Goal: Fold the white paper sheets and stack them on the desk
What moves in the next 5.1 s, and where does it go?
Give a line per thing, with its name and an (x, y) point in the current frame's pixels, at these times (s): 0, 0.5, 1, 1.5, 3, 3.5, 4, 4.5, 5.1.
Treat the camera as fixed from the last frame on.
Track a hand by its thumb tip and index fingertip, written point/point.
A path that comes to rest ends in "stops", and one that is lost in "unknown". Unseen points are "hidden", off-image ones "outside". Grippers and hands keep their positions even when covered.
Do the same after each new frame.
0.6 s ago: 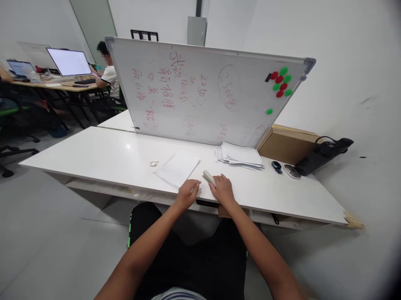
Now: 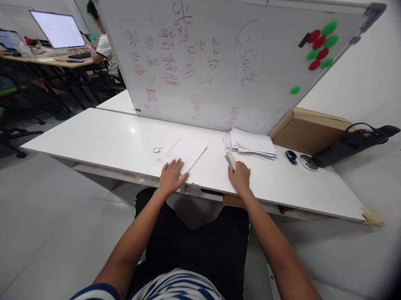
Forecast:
thin set of white paper sheets: (186, 155) (186, 156) (194, 166) (198, 203) (213, 208) (212, 210) (211, 210) (214, 210) (216, 210)
left hand: (187, 173)/(185, 163) (183, 168)/(186, 166) (187, 190)/(189, 189) (198, 237)/(197, 239) (184, 170)/(185, 168) (184, 171)/(187, 170) (184, 173)/(187, 171) (178, 167)/(180, 167) (182, 165)/(181, 165)
right hand: (231, 166)/(232, 166) (231, 166)/(232, 167) (235, 189)/(234, 181) (209, 215)/(207, 224) (222, 220)/(220, 226) (221, 222)/(218, 228) (221, 223)/(217, 227) (225, 221)/(221, 223) (227, 223)/(222, 226)

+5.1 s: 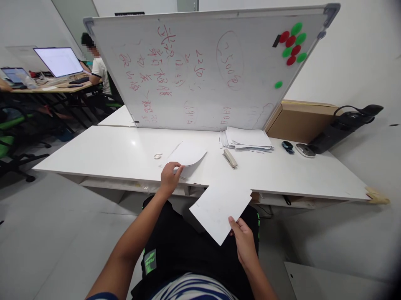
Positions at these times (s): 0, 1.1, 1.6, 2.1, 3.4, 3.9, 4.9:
thin set of white paper sheets: (221, 208) (220, 209) (219, 209) (223, 199) (210, 197) (229, 177) (228, 175)
white paper sheet: (187, 155) (186, 157) (187, 158) (212, 189) hidden hidden hidden
left hand: (182, 166)/(181, 167) (181, 174)/(176, 157) (184, 171)/(182, 167) (217, 215)/(215, 215) (197, 202)/(197, 198) (204, 184)/(206, 185) (210, 166)/(207, 160)
right hand: (231, 218)/(228, 222) (229, 219)/(226, 222) (228, 218)/(226, 219) (226, 211)/(225, 208) (237, 209)/(227, 209) (242, 183)/(242, 176) (242, 179)/(240, 173)

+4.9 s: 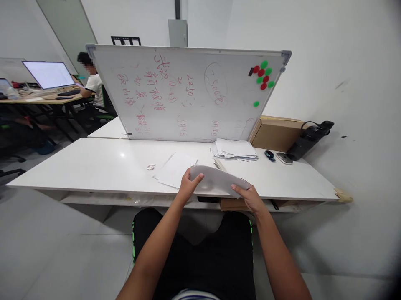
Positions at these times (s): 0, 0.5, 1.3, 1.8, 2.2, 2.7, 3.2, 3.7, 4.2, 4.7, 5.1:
beige stapler: (220, 165) (220, 165) (220, 165) (220, 165) (220, 164) (216, 171) (217, 171) (216, 172) (214, 172) (215, 171) (210, 169)
thin set of white paper sheets: (219, 182) (219, 182) (220, 184) (213, 194) (197, 199) (190, 187) (192, 185) (192, 186) (192, 186) (192, 187) (216, 207)
left hand: (202, 174)/(200, 169) (200, 172)/(194, 163) (206, 179)/(204, 172) (202, 188)/(201, 191) (184, 195)/(183, 200) (180, 182)/(177, 186) (183, 180)/(180, 184) (182, 180)/(180, 184) (182, 180)/(179, 184) (182, 181)/(179, 184) (202, 198)/(201, 199)
right hand: (232, 185)/(230, 179) (234, 184)/(231, 179) (232, 187)/(230, 183) (226, 190)/(224, 185) (218, 165)/(221, 161) (215, 171)/(216, 172) (219, 167)/(221, 176) (218, 168)/(221, 176) (217, 170)/(217, 168) (214, 173)/(215, 169) (213, 168)/(216, 158)

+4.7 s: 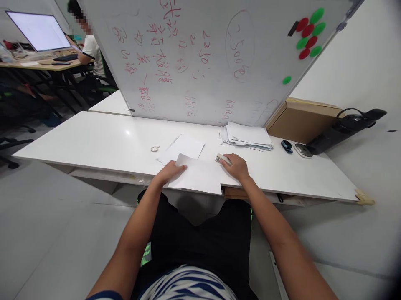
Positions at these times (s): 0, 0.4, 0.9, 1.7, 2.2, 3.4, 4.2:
thin set of white paper sheets: (197, 174) (222, 198) (247, 211) (246, 210) (251, 195) (242, 196) (242, 197)
left hand: (187, 167)/(184, 170) (208, 187)/(207, 188) (237, 195)/(236, 195) (219, 161)/(223, 160) (234, 152)/(225, 155) (237, 153)/(230, 150) (237, 158)/(232, 150)
right hand: (222, 161)/(223, 157) (222, 156)/(226, 145) (261, 227)/(256, 229) (259, 223)/(258, 223) (259, 210)/(258, 209) (253, 210)/(252, 211) (252, 210)/(252, 211)

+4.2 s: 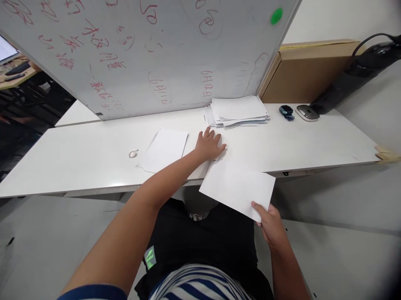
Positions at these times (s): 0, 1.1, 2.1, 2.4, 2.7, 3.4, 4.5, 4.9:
thin set of white paper sheets: (238, 188) (242, 195) (282, 176) (255, 106) (237, 103) (234, 108) (237, 110) (237, 110)
right hand: (250, 201)/(251, 201) (258, 214)/(259, 218) (296, 198)/(297, 196) (274, 112)/(272, 113) (252, 108)/(250, 107) (250, 105)/(272, 85) (228, 142)/(229, 135) (228, 143)/(230, 135)

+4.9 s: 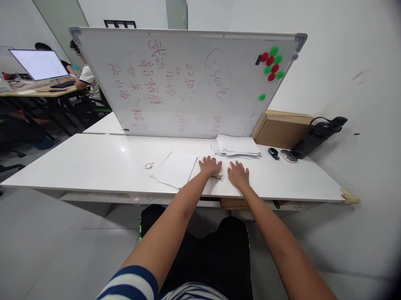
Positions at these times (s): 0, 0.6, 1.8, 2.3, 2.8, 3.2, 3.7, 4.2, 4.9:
white paper sheet: (175, 169) (175, 169) (231, 216) stops
left hand: (222, 160)/(217, 159) (188, 188)/(181, 175) (186, 197)/(186, 185) (182, 187)/(182, 181) stops
right hand: (230, 168)/(232, 163) (230, 169)/(232, 164) (234, 224)/(229, 221) (234, 227)/(229, 223) (236, 225)/(233, 219) (235, 225)/(232, 220) stops

